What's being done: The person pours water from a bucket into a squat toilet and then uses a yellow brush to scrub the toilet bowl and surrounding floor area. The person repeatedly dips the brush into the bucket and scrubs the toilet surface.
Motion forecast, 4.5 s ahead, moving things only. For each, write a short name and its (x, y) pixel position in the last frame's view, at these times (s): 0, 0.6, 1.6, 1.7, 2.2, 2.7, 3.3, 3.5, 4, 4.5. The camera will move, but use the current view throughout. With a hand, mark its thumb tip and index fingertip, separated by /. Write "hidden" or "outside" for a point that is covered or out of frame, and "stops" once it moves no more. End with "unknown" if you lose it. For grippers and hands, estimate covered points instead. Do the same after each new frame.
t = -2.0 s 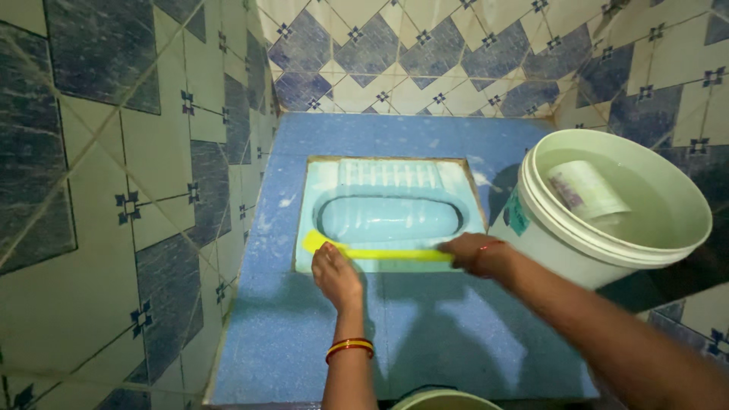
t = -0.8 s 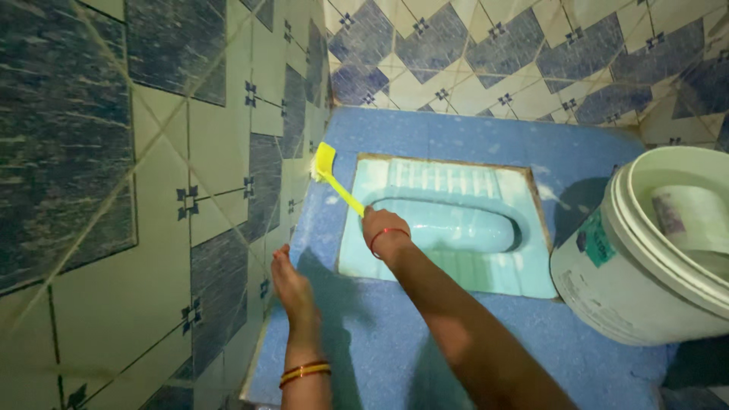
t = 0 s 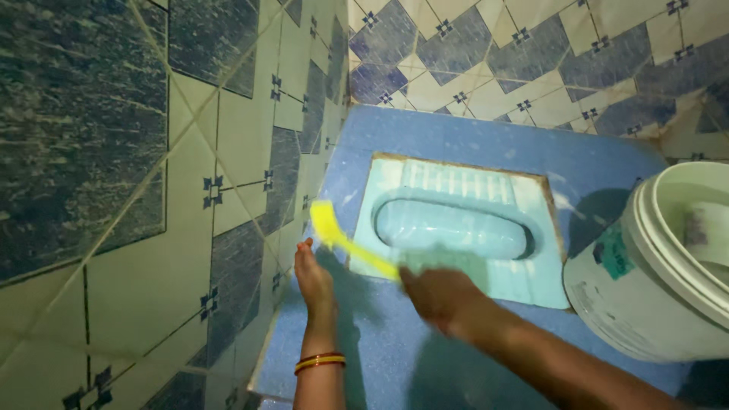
yellow toilet brush: (357, 252) (359, 265) (452, 210) (400, 202) (470, 203) (396, 240) (394, 226) (463, 284) (463, 263) (407, 213)
left hand: (302, 246)/(313, 238) (303, 239)/(313, 230) (442, 225)/(425, 217) (444, 232)/(424, 221) (461, 250)/(437, 230) (458, 241)/(435, 223) (457, 242)/(435, 224) (456, 240)/(434, 223) (460, 240)/(438, 221) (459, 239)/(437, 216)
right hand: (414, 282)/(408, 270) (417, 294)/(414, 277) (445, 260)/(450, 254) (421, 259)/(424, 252) (460, 254)/(463, 256) (464, 276)/(463, 263) (465, 281)/(451, 275) (505, 302)/(496, 289) (514, 274)/(495, 256) (435, 263)/(442, 251)

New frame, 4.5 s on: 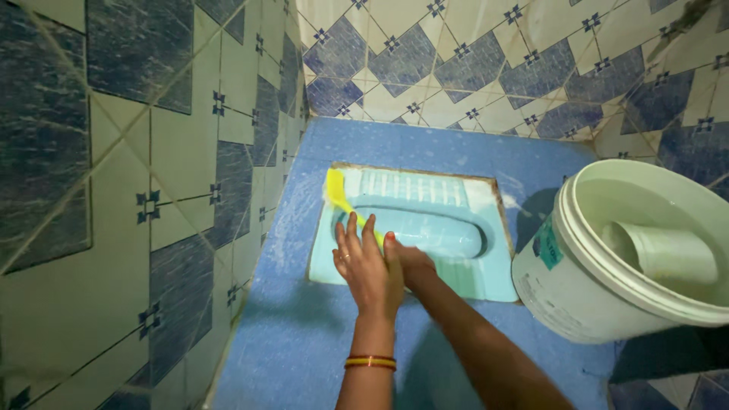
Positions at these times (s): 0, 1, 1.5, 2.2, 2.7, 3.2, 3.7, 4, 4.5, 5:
yellow toilet brush: (355, 218) (468, 219) (481, 220) (454, 261) (420, 296) (425, 316) (390, 253) (432, 293) (363, 280) (356, 278)
left hand: (392, 237)/(372, 218) (416, 234)/(394, 217) (414, 248)/(393, 231) (407, 243)/(387, 229) (413, 268)/(397, 255) (425, 273)/(406, 254) (437, 282)/(417, 260) (429, 280)/(410, 260) (422, 276)/(405, 259) (413, 273)/(398, 258)
right hand: (384, 263)/(391, 252) (463, 262)/(470, 265) (462, 258)/(467, 263) (496, 300)/(497, 284) (490, 338)/(478, 313) (473, 351)/(467, 325) (462, 329)/(458, 311) (474, 322)/(475, 307) (436, 319)/(434, 309) (413, 316)/(417, 317)

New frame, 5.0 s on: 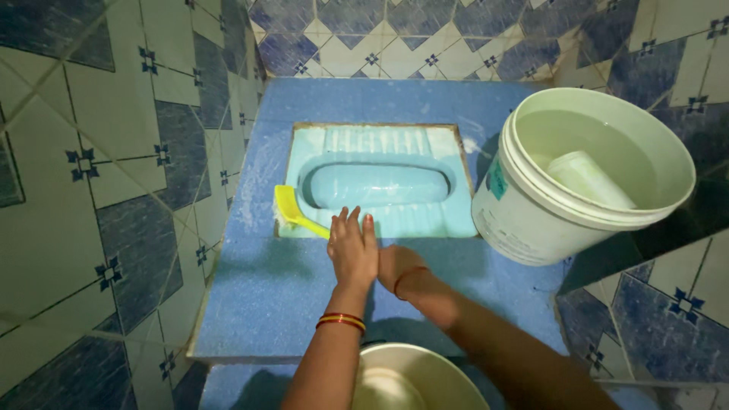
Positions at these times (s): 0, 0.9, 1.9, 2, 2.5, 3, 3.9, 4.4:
yellow toilet brush: (321, 231) (308, 185) (366, 162) (324, 166) (382, 161) (427, 168) (417, 164) (364, 161)
left hand: (370, 218)/(358, 207) (346, 207)/(333, 197) (375, 198)/(359, 185) (375, 198)/(359, 185) (379, 195)/(364, 184) (379, 196)/(365, 185) (382, 194)/(368, 183) (376, 198)/(353, 180)
right hand: (377, 261)/(383, 262) (332, 225)/(335, 222) (371, 207)/(384, 201) (357, 212)/(359, 209) (382, 201)/(387, 201) (407, 203)/(414, 202) (401, 203)/(408, 203) (378, 205)/(383, 206)

